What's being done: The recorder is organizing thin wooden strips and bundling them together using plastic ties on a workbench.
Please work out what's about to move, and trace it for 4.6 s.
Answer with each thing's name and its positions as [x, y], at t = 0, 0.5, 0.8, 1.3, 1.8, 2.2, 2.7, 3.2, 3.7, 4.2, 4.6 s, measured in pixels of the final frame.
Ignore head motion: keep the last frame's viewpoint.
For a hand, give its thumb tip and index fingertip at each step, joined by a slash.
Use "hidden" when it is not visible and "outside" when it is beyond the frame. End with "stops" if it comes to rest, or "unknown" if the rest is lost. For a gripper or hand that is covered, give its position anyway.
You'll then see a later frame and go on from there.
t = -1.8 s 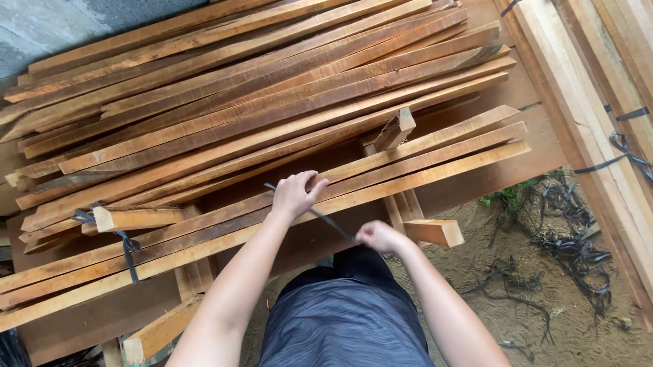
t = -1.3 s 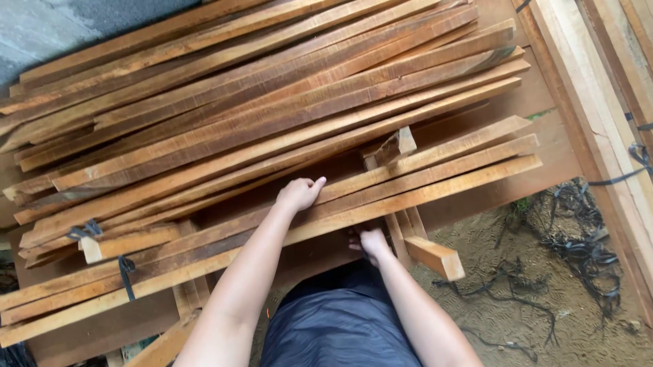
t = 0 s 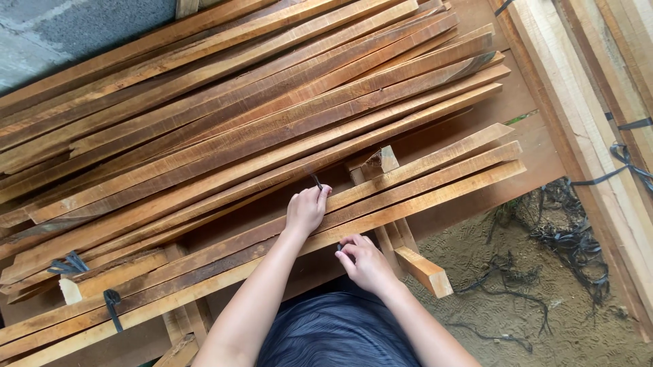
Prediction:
left hand: [326, 189]/[327, 195] [324, 201]/[323, 198] [323, 203]/[323, 205] [322, 195]/[323, 205] [320, 178]/[321, 176] [293, 174]/[311, 171] [332, 261]/[315, 205] [331, 253]/[317, 203] [323, 176]/[328, 189] [326, 189]/[327, 188] [323, 189]/[324, 189]
right hand: [337, 256]/[345, 263] [334, 193]/[331, 207] [325, 191]/[325, 205] [324, 186]/[315, 183] [323, 192]/[319, 187] [324, 185]/[320, 191] [321, 189]/[314, 190] [318, 185]/[312, 189] [319, 187]/[316, 191] [325, 178]/[323, 181] [331, 191]/[322, 187]

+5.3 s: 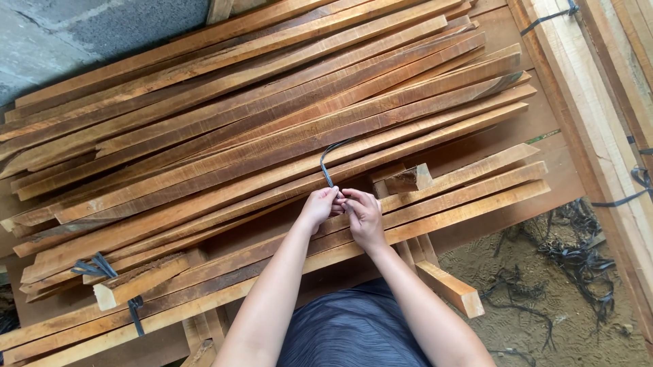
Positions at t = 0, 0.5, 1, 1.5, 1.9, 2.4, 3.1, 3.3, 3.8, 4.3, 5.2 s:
black plastic tie: [338, 196] [341, 210] stops
left hand: [335, 187]/[342, 196] [329, 183]/[336, 193] [341, 196]/[346, 210] [336, 193]/[343, 204] [339, 190]/[344, 201] [349, 209]/[350, 209] [335, 185]/[340, 195] [333, 185]/[340, 195] [339, 267]/[328, 217] [321, 223]/[328, 216] [340, 191]/[345, 200]
right hand: [344, 203]/[337, 202] [346, 233]/[345, 236] [346, 226]/[342, 228] [340, 225]/[339, 230] [339, 227]/[341, 231] [339, 228]/[342, 232] [339, 226]/[344, 231] [337, 227]/[344, 233] [339, 229]/[344, 235] [338, 229]/[343, 234] [351, 214]/[343, 222]

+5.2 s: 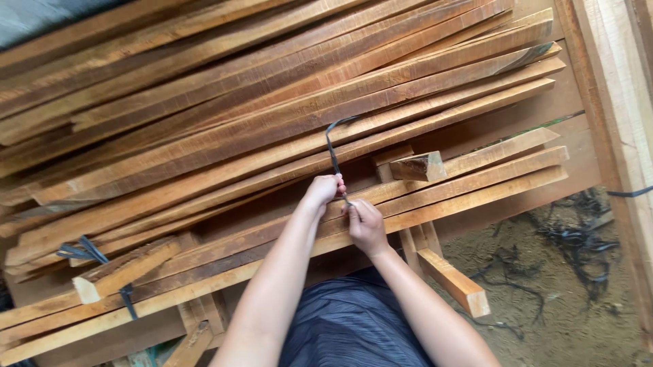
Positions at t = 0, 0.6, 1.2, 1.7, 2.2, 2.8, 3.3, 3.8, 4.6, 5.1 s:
black plastic tie: [345, 198] [341, 184] [342, 185] [349, 187] [349, 188] [347, 190] [348, 192] [348, 199] [348, 203] [351, 191]
left hand: [339, 175]/[345, 184] [335, 167]/[342, 176] [332, 193]/[348, 178] [338, 198]/[341, 193] [341, 194]/[344, 191] [342, 193]/[343, 191] [342, 193]/[343, 191] [333, 189]/[332, 188] [344, 187]/[351, 185] [348, 177]/[349, 183]
right hand: [351, 205]/[342, 213] [349, 194]/[346, 193] [342, 191]/[342, 196] [347, 189]/[344, 194] [350, 193]/[343, 191] [345, 196]/[349, 203] [353, 195]/[357, 196] [360, 215]/[366, 218] [358, 211]/[361, 213] [360, 202]/[359, 202]

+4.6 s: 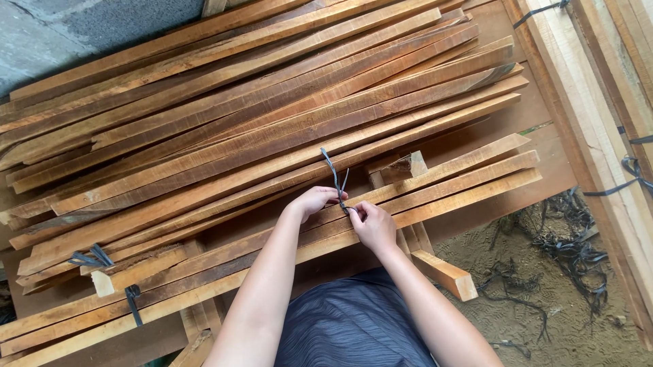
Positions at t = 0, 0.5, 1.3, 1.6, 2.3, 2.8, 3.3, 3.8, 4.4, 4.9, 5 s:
bundle of thin wooden strips: [271, 243] [271, 243] [271, 243] [271, 243] [271, 243] [271, 243] [271, 243] [277, 252] [268, 252] [275, 281] [273, 289]
black plastic tie: [343, 206] [346, 196] [344, 202] [344, 203] [343, 196] [339, 191] [379, 281] stops
left hand: [339, 194]/[346, 193] [343, 187]/[344, 193] [333, 181]/[339, 187] [333, 181]/[339, 187] [340, 196]/[340, 193] [342, 199]/[342, 203] [306, 269]/[279, 221] [291, 272]/[277, 225] [290, 272]/[276, 226] [310, 294]/[295, 269] [309, 301]/[296, 276]
right hand: [352, 213]/[355, 215] [354, 206]/[353, 206] [350, 216]/[349, 227] [351, 218]/[349, 228] [344, 185]/[343, 187] [336, 184]/[338, 188] [328, 266]/[321, 216] [341, 259]/[320, 212] [309, 257]/[315, 219] [328, 283]/[320, 237] [333, 286]/[324, 246]

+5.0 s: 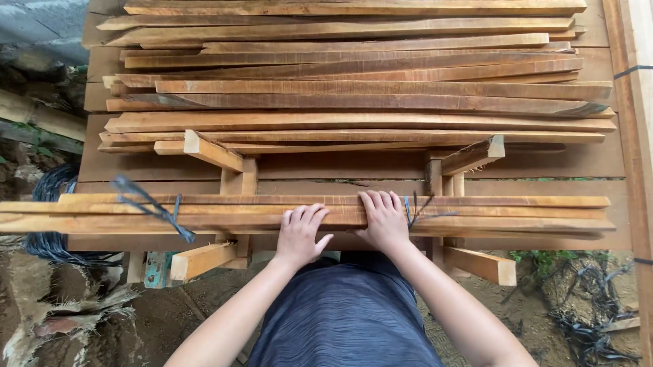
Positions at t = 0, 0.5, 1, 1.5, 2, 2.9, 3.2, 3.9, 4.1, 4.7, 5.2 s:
bundle of thin wooden strips: [301, 215] [301, 221] [297, 225] [317, 222] [323, 222] [313, 228] [307, 225] [272, 227] [270, 221] [264, 221] [263, 224]
black plastic tie: [411, 216] [411, 216] [411, 216] [427, 217] [417, 223] [407, 229] stops
left hand: [330, 239]/[327, 209] [308, 236]/[311, 206] [381, 188]/[369, 195] [430, 202]/[402, 208] [434, 202]/[415, 206] [328, 249]/[329, 188] [296, 229]/[304, 202] [231, 230]/[236, 240] [210, 212]/[240, 220] [210, 203]/[245, 211] [205, 210]/[243, 214]
right hand: [356, 233]/[362, 193] [355, 241]/[362, 207] [422, 242]/[411, 252] [437, 191]/[417, 214] [452, 197]/[417, 202] [372, 249]/[381, 199] [364, 241]/[367, 211] [253, 224]/[268, 208] [232, 221]/[259, 217] [221, 210]/[252, 210] [219, 216]/[240, 217]

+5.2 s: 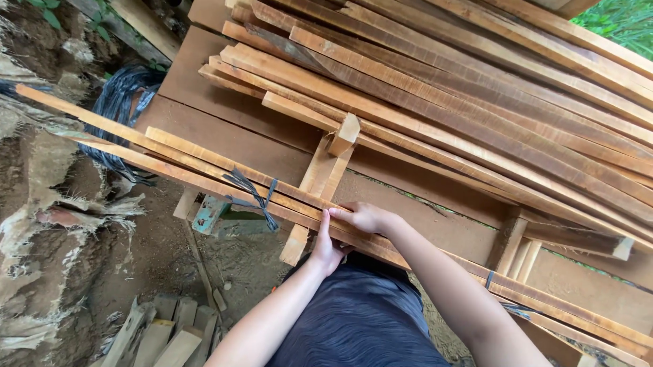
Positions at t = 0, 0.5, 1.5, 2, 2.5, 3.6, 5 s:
bundle of thin wooden strips: [351, 229] [352, 232] [384, 235] [392, 251] [403, 252] [419, 252] [353, 233]
left hand: [322, 203]/[338, 213] [323, 204]/[332, 216] [382, 234]/[384, 234] [401, 258]/[375, 266] [520, 285]/[501, 248] [517, 300]/[491, 259] [325, 217]/[331, 219]
right hand: [329, 213]/[336, 215] [390, 222]/[396, 208] [411, 273]/[431, 228] [405, 281]/[431, 239] [513, 304]/[482, 305] [520, 291]/[496, 279] [371, 229]/[380, 233]

